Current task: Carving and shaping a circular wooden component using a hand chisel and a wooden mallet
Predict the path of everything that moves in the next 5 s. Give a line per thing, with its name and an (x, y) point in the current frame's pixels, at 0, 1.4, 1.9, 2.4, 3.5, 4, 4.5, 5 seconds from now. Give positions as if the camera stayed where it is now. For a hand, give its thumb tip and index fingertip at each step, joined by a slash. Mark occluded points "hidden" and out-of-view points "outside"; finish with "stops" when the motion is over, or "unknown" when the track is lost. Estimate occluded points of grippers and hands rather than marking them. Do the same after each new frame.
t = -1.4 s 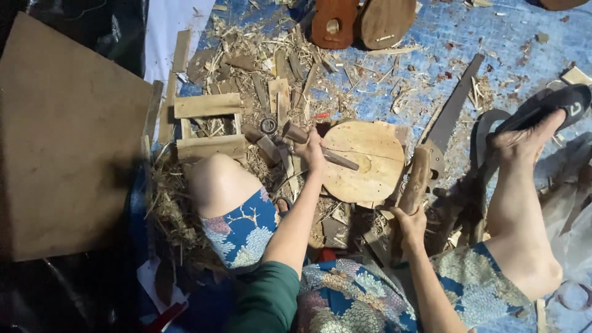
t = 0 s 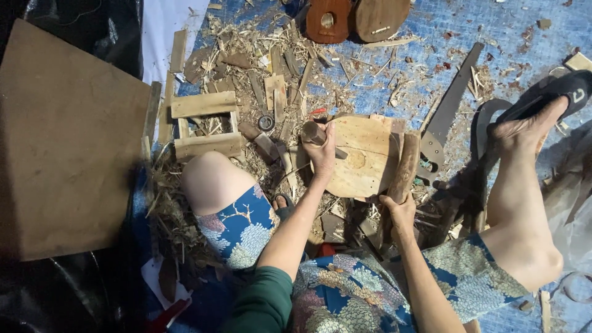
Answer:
wooden-handled chisel: (324, 142) (326, 141) (333, 140) (337, 140) (314, 138) (301, 142) (313, 143) (320, 143)
wooden club mallet: (401, 181) (403, 177) (373, 94) (357, 131) (403, 162) (400, 164) stops
left hand: (333, 123)/(330, 132) (341, 127)/(340, 140) (348, 131)/(343, 142) (350, 136)/(349, 137) (318, 119)/(314, 124) (294, 121)/(299, 136) (314, 121)/(315, 134) (330, 128)/(328, 137)
right hand: (380, 197)/(393, 193) (379, 193)/(395, 186) (382, 154)/(397, 121) (388, 170)/(392, 133) (387, 180)/(398, 173) (382, 182)/(397, 177) stops

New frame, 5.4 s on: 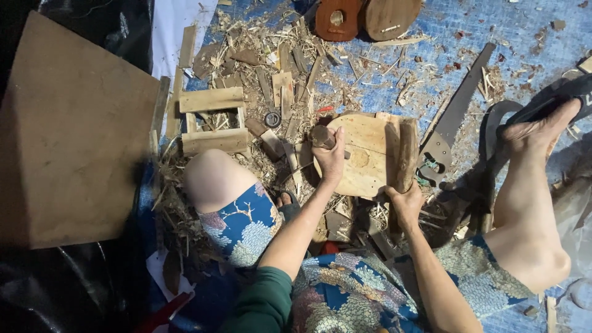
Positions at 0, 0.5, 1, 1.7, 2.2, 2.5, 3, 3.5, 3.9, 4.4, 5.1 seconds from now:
wooden-handled chisel: (328, 142) (327, 143) (326, 143) (327, 145) (327, 145) (329, 146) (334, 143) (335, 149) (335, 152) (329, 140) (309, 149)
wooden club mallet: (405, 170) (400, 170) (400, 171) (399, 170) (399, 171) (399, 171) (374, 114) (351, 139) (348, 137) (401, 110) (411, 159)
left hand: (344, 130)/(340, 139) (340, 128)/(337, 140) (340, 129)/(337, 141) (343, 130)/(339, 143) (344, 131)/(340, 145) (347, 133)/(343, 147) (349, 134)/(347, 147) (349, 139)/(348, 145) (352, 138)/(346, 152) (347, 132)/(342, 134) (297, 131)/(298, 140)
right hand: (381, 188)/(397, 185) (377, 189)/(394, 185) (377, 189)/(394, 184) (377, 189)/(394, 185) (377, 189)/(394, 184) (377, 189)/(394, 184) (395, 155)/(407, 125) (392, 157)/(386, 132) (388, 157)/(390, 135) (391, 154)/(406, 137) (386, 173)/(405, 169)

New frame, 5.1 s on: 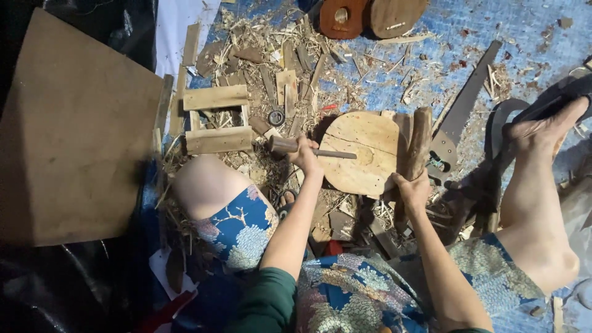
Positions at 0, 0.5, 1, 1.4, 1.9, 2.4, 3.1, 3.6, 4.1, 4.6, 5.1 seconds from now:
wooden-handled chisel: (312, 151) (323, 143) (333, 142) (336, 142) (338, 140) (343, 152) (347, 138) (347, 136) (351, 156) (352, 139) (353, 146)
wooden club mallet: (415, 159) (417, 162) (416, 162) (416, 163) (416, 136) (356, 139) (369, 94) (380, 81) (355, 135) (372, 123) (432, 164)
left hand: (300, 132)/(301, 141) (327, 121)/(325, 134) (348, 131)/(345, 143) (353, 132)/(350, 144) (355, 130)/(353, 142) (356, 138)/(353, 142) (361, 136)/(358, 137) (360, 137)/(357, 143) (359, 141)/(362, 134) (364, 137)/(361, 140) (364, 139)/(358, 145)
right hand: (390, 174)/(409, 169) (392, 175)/(410, 172) (390, 177)/(408, 174) (390, 175)/(408, 173) (405, 168)/(425, 151) (393, 164)/(394, 138) (383, 139)/(403, 93) (389, 139)/(405, 105) (399, 139)/(397, 127) (394, 155)/(406, 130) (411, 184)/(425, 179)

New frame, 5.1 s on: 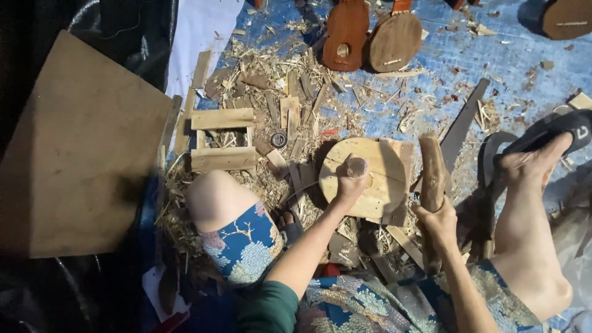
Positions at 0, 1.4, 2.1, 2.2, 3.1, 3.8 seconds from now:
wooden-handled chisel: (357, 168) (335, 164) (335, 162) stops
wooden club mallet: (432, 190) (409, 199) stops
left hand: (367, 162)/(362, 168) (335, 141)/(328, 146) (341, 141)/(335, 150) (343, 141)/(337, 150) (351, 147)/(349, 156) (352, 147)/(350, 156)
right hand: (411, 208)/(424, 203) (396, 212)/(408, 207) stops

